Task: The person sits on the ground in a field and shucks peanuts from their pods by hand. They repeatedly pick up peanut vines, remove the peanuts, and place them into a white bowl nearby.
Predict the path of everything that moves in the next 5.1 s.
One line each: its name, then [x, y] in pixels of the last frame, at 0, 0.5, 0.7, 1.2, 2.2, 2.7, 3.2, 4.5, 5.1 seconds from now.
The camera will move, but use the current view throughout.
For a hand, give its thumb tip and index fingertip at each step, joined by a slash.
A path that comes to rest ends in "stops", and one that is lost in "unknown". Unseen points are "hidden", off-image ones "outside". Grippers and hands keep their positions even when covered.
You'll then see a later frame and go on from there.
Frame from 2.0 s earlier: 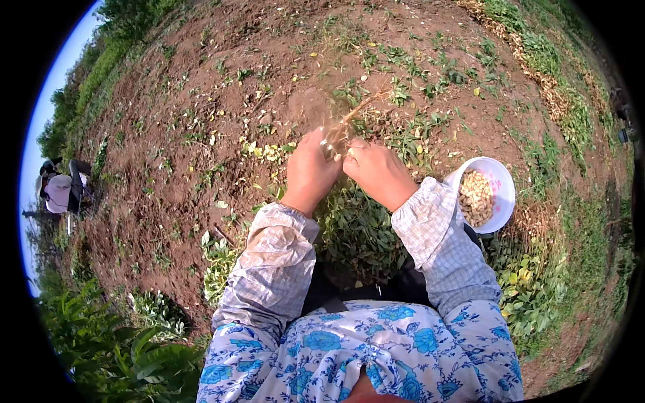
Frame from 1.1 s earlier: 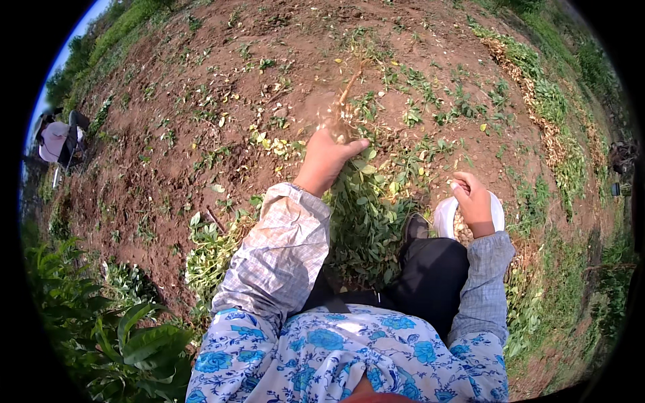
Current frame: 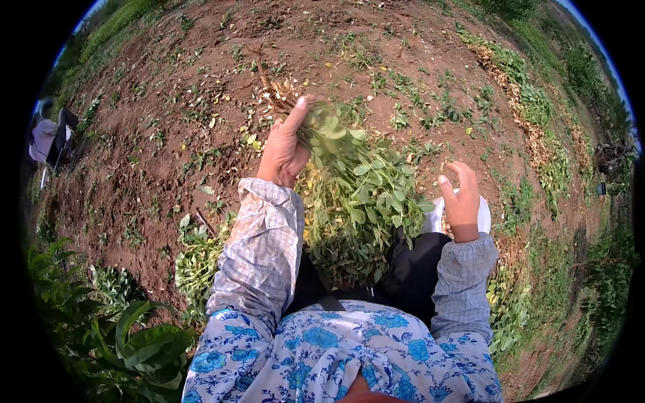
leafy peanut plant with long root: [343, 156] [408, 135] [532, 191] hidden hidden hidden hidden hidden hidden
peanut vine bunch with pods: hidden hidden hidden [334, 212] [323, 209] [340, 194] [347, 199] [346, 164] [334, 170]
left hand: [303, 99]/[317, 99] [303, 111]/[317, 99] [320, 122]/[327, 118] [319, 134]/[315, 134] [285, 154]/[285, 152] [330, 177]/[316, 166] [337, 190]/[316, 176] [344, 128]/[341, 119] [348, 141]/[337, 124]
right hand: [440, 182]/[451, 166] [426, 158]/[427, 146] [529, 221]/[542, 211] [466, 179]/[469, 168] [341, 206]/[349, 200] [367, 185]/[363, 181] [363, 199]/[362, 188] [346, 171]/[355, 156] [339, 189]/[344, 176]

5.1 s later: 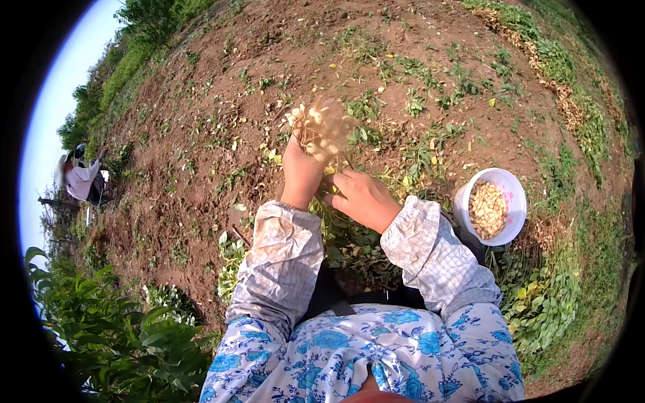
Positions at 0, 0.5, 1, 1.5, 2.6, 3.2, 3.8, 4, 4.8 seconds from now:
peanut vine bunch with pods: [328, 176] [339, 181] [333, 180] [347, 180] [362, 190] [348, 197] [331, 198] [335, 195] [325, 195]
left hand: [335, 145]/[322, 131] [346, 147]/[323, 137] [345, 146]/[330, 132] [339, 155]/[340, 149] [355, 160]/[351, 149] [359, 158]/[343, 129] [344, 149]/[329, 137] [339, 152]/[331, 140] [337, 151]/[322, 138]
right hand: [333, 195]/[338, 181] [334, 166]/[353, 143] [331, 170]/[336, 174] [332, 190]/[340, 195] [343, 241]/[345, 243] [410, 149]/[415, 135] [336, 183]/[340, 179] [367, 154]/[368, 147] [327, 168]/[334, 163]

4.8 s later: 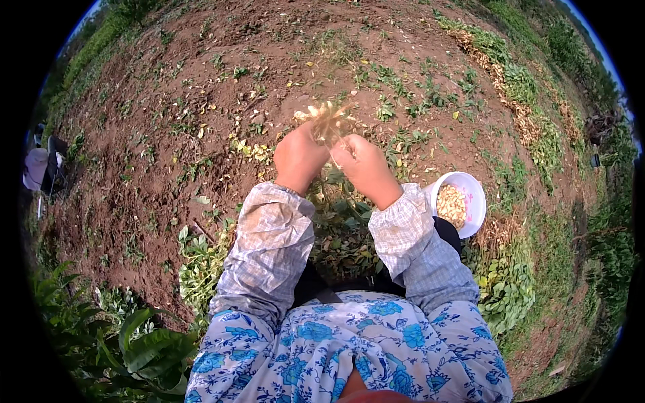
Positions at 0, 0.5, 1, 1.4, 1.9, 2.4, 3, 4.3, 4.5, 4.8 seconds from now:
peanut vine bunch with pods: [333, 181] [332, 184] [333, 186] [320, 179] [317, 180] [326, 181] [313, 184] [317, 178] [314, 186] [327, 196]
left hand: [335, 141]/[318, 128] [329, 132]/[314, 135] [327, 121]/[321, 129] [326, 128]/[319, 133] [332, 129]/[322, 127] [340, 133]/[326, 123] [323, 123]/[320, 124] [303, 130]/[295, 117] [314, 122]/[306, 117] [332, 136]/[332, 130]
right hand: [331, 156]/[335, 152] [410, 168]/[410, 146] [409, 156]/[410, 149] [321, 154]/[330, 143] [318, 149]/[325, 146] [332, 180]/[337, 179] [325, 172]/[325, 172] [341, 215]/[336, 219] [457, 174]/[463, 169] [379, 186]/[386, 163]

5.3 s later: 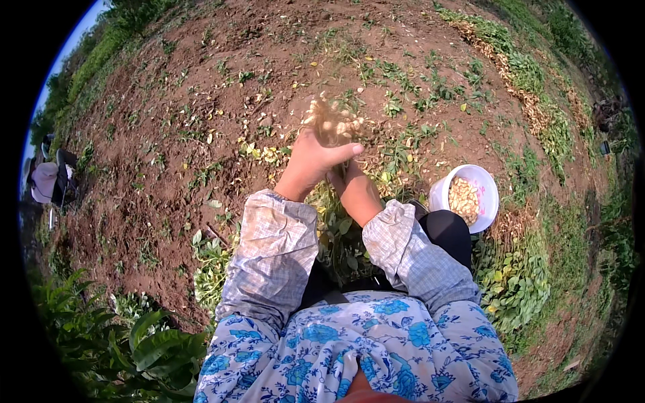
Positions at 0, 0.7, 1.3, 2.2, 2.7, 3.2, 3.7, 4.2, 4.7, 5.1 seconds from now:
peanut vine bunch with pods: [332, 181] [333, 179] [330, 176] [324, 172] [328, 168] [325, 174] [327, 170] [324, 176] [317, 179] [330, 179]
left hand: [355, 146]/[344, 127] [347, 151]/[346, 130] [340, 148]/[330, 130] [323, 132]/[308, 118] [332, 131]/[315, 116] [323, 133]/[304, 136] [324, 135]/[309, 129] [322, 140]/[319, 134] [331, 128]/[325, 123] [352, 148]/[350, 141]
right hand: [330, 177]/[343, 165] [345, 157]/[358, 130] [337, 172]/[335, 181] [444, 159]/[446, 150] [334, 147]/[346, 147] [343, 146]/[343, 143] [321, 201]/[330, 203] [331, 151]/[339, 149] [459, 170]/[464, 171] [364, 148]/[371, 134]

